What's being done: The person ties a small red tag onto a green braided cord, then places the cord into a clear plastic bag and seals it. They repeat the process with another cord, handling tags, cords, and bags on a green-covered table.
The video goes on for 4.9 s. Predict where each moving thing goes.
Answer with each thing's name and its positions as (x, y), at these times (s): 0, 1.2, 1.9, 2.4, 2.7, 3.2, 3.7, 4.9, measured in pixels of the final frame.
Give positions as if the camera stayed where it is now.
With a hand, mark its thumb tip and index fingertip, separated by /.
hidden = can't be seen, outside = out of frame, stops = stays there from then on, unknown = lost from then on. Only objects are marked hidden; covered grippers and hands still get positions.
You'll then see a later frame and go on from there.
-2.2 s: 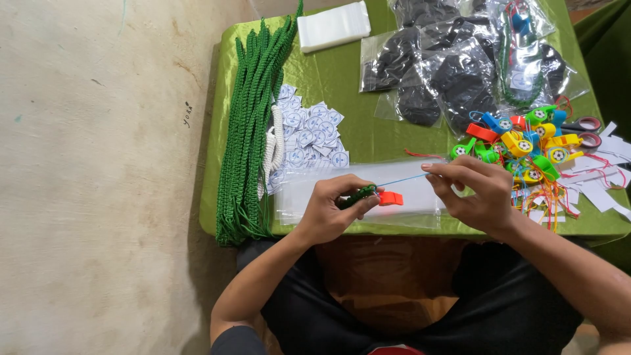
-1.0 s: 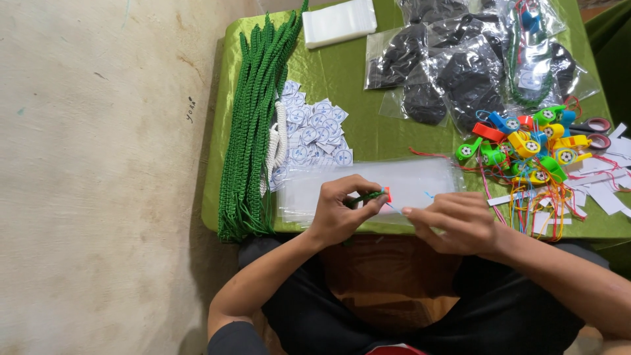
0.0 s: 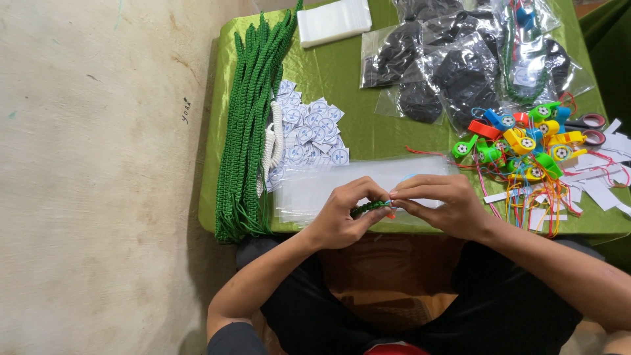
green braided cord: (368, 207) (374, 207) (389, 210) (379, 218) (370, 212) (371, 210) (372, 211) (377, 140)
red whistle with blue string: (391, 212) (393, 206) (389, 199) (391, 223) (388, 225) (372, 236) (367, 236) (527, 135)
left hand: (389, 206)/(394, 205) (389, 205)/(394, 200) (386, 205)/(391, 206) (392, 214)/(394, 212) (387, 211)/(388, 205) (385, 214)/(387, 203) (385, 215)/(388, 207) (312, 160)/(318, 160)
right hand: (399, 202)/(394, 200) (396, 206)/(393, 206) (393, 211)/(393, 208) (401, 209)/(402, 209) (406, 199)/(405, 200) (408, 193)/(406, 193) (410, 192)/(409, 192) (553, 102)/(558, 100)

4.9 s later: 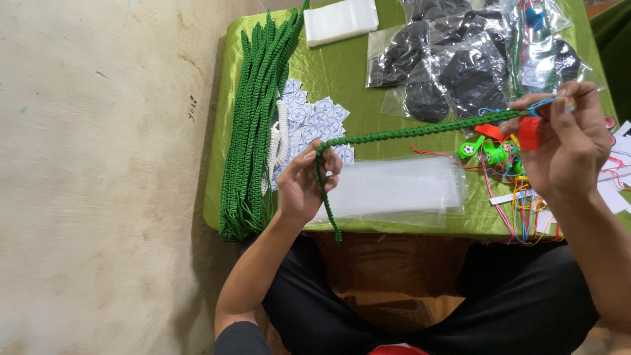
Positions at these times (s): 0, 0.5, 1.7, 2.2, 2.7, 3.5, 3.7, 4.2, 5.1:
green braided cord: (380, 136) (296, 147) (329, 172) (354, 190) (354, 196) (379, 190) (393, 171) (427, 118) (424, 117)
red whistle with blue string: (530, 132) (417, 210) (344, 233) (359, 251) (372, 271) (467, 240) (467, 213) (478, 197) (498, 169)
left hand: (315, 156)/(320, 156) (266, 135)/(277, 134) (310, 150)/(317, 134) (330, 168)/(343, 157) (328, 170)/(339, 161) (336, 173)/(346, 165) (351, 167)/(355, 145) (394, 227)/(382, 202) (387, 215)/(384, 213)
right hand: (557, 99)/(561, 97) (415, 205)/(416, 199) (377, 238)/(363, 203) (377, 237)/(356, 215) (376, 243)/(359, 224) (425, 227)/(424, 223) (447, 193)/(439, 186) (452, 143)/(455, 127) (410, 196)/(411, 171)

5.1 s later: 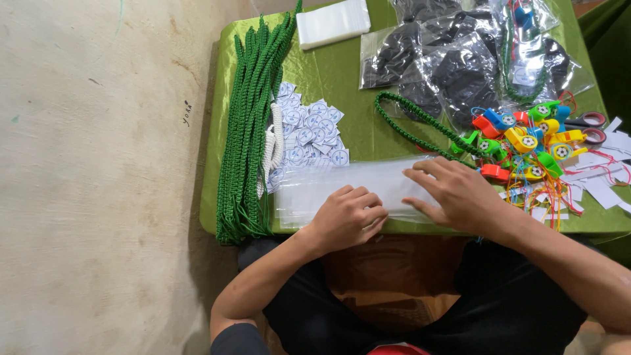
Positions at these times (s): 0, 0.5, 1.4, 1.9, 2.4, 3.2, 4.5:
long clear plastic bag: (365, 187) (364, 188) (355, 182) (376, 145) (370, 150) (371, 153) (409, 162)
left hand: (384, 219)/(381, 217) (384, 219)/(378, 218) (387, 208)/(382, 205) (397, 208)/(404, 170) (390, 196)/(374, 152) (402, 206)/(403, 201) (415, 231)/(413, 242)
right hand: (406, 199)/(407, 175) (415, 192)/(421, 178) (424, 168)/(421, 145) (407, 182)/(416, 154) (402, 183)/(396, 193) (393, 195)/(406, 217) (432, 157)/(423, 149)

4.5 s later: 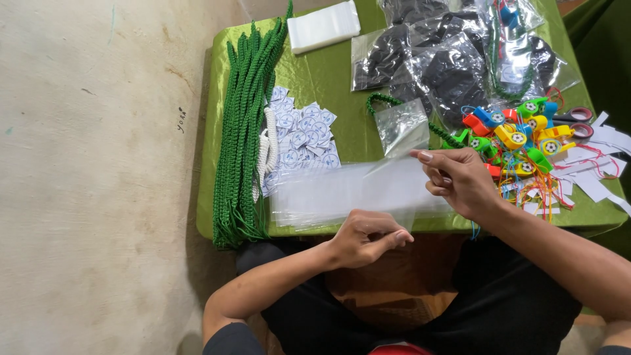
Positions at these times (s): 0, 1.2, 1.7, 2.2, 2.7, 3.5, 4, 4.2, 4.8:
long clear plastic bag: (402, 163) (436, 132) (430, 133) (412, 178) (421, 184) (395, 201) (393, 263) (393, 260) (388, 212)
left hand: (409, 232)/(408, 243) (390, 220)/(382, 162) (354, 176)/(366, 158) (368, 190)/(373, 183) (375, 209)/(386, 206) (345, 218)/(355, 220) (381, 271)/(369, 236) (408, 270)/(409, 210) (386, 203)/(386, 186)
right hand: (425, 157)/(416, 150) (511, 92)/(506, 92) (516, 92)/(517, 93) (418, 169)/(412, 153) (400, 202)/(398, 201) (458, 187)/(463, 187) (423, 214)/(419, 215) (398, 233)/(394, 231) (411, 185)/(407, 178)

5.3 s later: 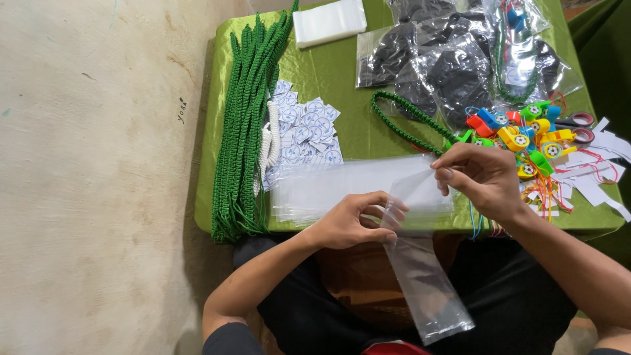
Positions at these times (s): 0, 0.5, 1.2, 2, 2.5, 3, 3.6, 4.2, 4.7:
green braided cord: (414, 120) (414, 120) (408, 121) (423, 150) (421, 157) (417, 170) (417, 182) (388, 217) (393, 211)
red whistle with blue string: (492, 172) (492, 172) (500, 164) (509, 155) (506, 155) hidden hidden hidden hidden
long clear plastic bag: (419, 258) (390, 212) (376, 212) (379, 209) (377, 211) (378, 219) (381, 222) (380, 245) (376, 247)
left hand: (396, 238)/(406, 211) (392, 201)/(401, 195) (383, 192)/(390, 191) (384, 201)/(389, 191) (387, 206)/(391, 192) (389, 210)/(392, 206) (391, 214)/(392, 212) (398, 213)/(405, 210) (395, 227)/(404, 211)
right hand: (439, 172)/(435, 168) (411, 188)/(404, 184) (429, 145)/(426, 138) (486, 125)/(474, 128) (480, 129)/(467, 133) (473, 140)/(460, 147) (468, 148)/(450, 151) (409, 203)/(398, 195) (430, 212)/(412, 178)

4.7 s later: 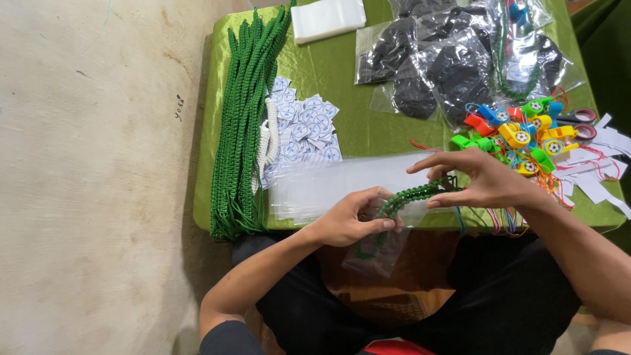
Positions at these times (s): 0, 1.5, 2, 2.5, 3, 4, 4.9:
green braided cord: (392, 208) (397, 218) (397, 222) (396, 225) (393, 228) (393, 234) (390, 236)
red whistle with blue string: hidden (436, 176) (432, 182) (426, 174) (413, 183) (401, 205) (405, 215)
long clear plastic bag: (376, 245) (401, 234) (399, 232) (396, 233) (392, 234) stops
left hand: (395, 224)/(404, 208) (404, 223)/(414, 199) (403, 210)/(412, 209) (395, 213)/(408, 199) (395, 211)/(408, 200) (401, 218)/(408, 197) (396, 229)/(412, 202)
right hand: (430, 209)/(412, 175) (416, 196)/(420, 174) (422, 201)/(422, 179) (432, 189)/(420, 180) (426, 195)/(418, 166) (407, 201)/(403, 201) (402, 226)/(407, 215)

